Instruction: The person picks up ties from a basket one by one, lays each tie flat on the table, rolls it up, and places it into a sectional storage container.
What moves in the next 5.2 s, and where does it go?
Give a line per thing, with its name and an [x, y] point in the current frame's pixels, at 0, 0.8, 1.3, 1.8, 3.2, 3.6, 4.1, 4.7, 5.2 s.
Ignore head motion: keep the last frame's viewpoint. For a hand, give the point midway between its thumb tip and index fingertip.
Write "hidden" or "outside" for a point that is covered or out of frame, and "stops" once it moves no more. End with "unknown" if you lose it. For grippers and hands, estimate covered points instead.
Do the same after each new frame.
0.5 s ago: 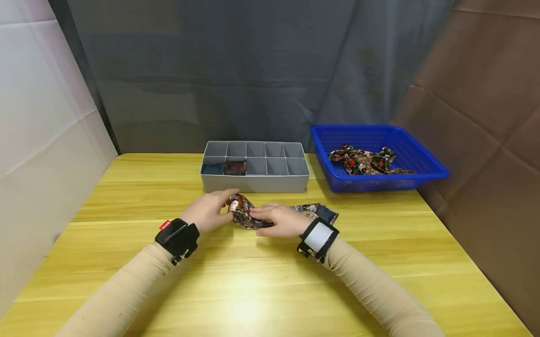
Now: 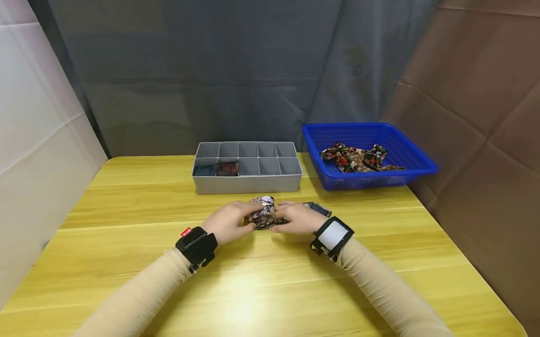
brown and white patterned tie: [266, 213] [278, 216] [261, 216] [255, 215] [258, 205] [271, 207] [266, 213] [261, 208] [261, 208]
left hand: [264, 215] [271, 223] [251, 225] [252, 222] [261, 210] [275, 218] [272, 223] [264, 220] [266, 210]
right hand: [277, 225] [298, 220] [284, 217] [262, 223] [272, 216] [286, 208] [284, 206] [275, 213] [276, 216]

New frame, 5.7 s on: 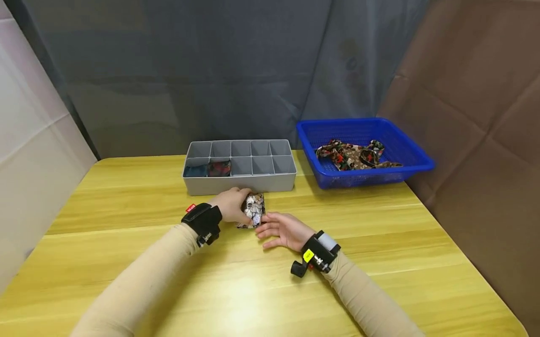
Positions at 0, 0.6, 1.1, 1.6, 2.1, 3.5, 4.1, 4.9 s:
left hand: [256, 207] [260, 205] [266, 204] [261, 207] [260, 212] [259, 212] [244, 185] [257, 232]
right hand: [268, 219] [275, 210] [273, 212] [264, 215] [274, 209] [265, 205] [264, 188] [256, 197]

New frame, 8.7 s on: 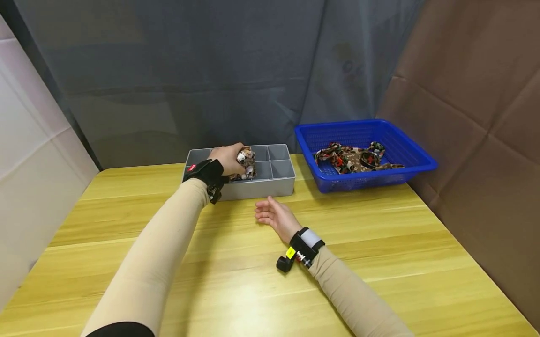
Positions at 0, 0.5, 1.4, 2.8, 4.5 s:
left hand: [251, 162] [249, 163] [247, 165] [264, 170] [197, 171]
right hand: [268, 202] [267, 202] [268, 201] [279, 180] [282, 173]

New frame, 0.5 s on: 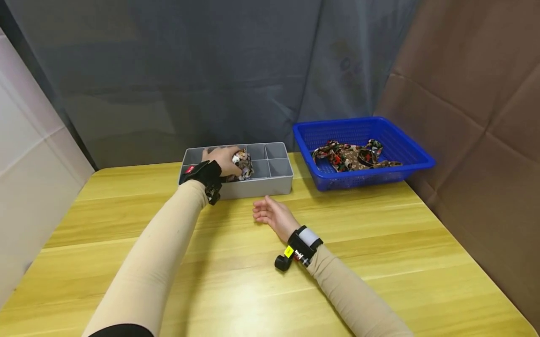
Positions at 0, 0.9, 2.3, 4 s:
left hand: [246, 161] [244, 164] [262, 168] [194, 171]
right hand: [265, 201] [266, 200] [277, 179] [279, 172]

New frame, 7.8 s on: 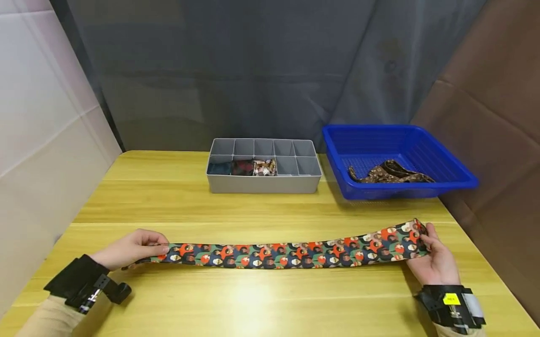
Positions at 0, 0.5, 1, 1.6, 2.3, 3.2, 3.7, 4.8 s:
red and green multicolored tie: [287, 255] [291, 209] [288, 243] [281, 230] [281, 230] [299, 230] [310, 231] [317, 230]
left hand: [172, 252] [163, 222] [152, 248] [160, 243] [167, 233] [167, 227] [199, 227] [196, 232]
right hand: [434, 227] [436, 207] [418, 225] [397, 227] [294, 226] [197, 251] [212, 227] [217, 243]

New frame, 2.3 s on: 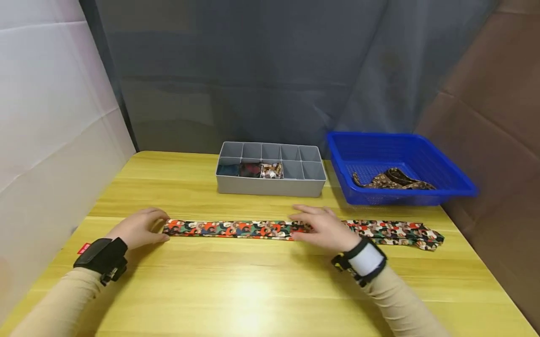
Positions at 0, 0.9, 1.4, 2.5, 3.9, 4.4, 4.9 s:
red and green multicolored tie: [285, 230] [303, 231] [313, 232] [320, 232] [336, 231] stops
left hand: [177, 229] [177, 223] [208, 224] [205, 229] [244, 228] [234, 232] [240, 220]
right hand: [298, 227] [205, 247] [220, 225] [224, 240] [252, 238] stops

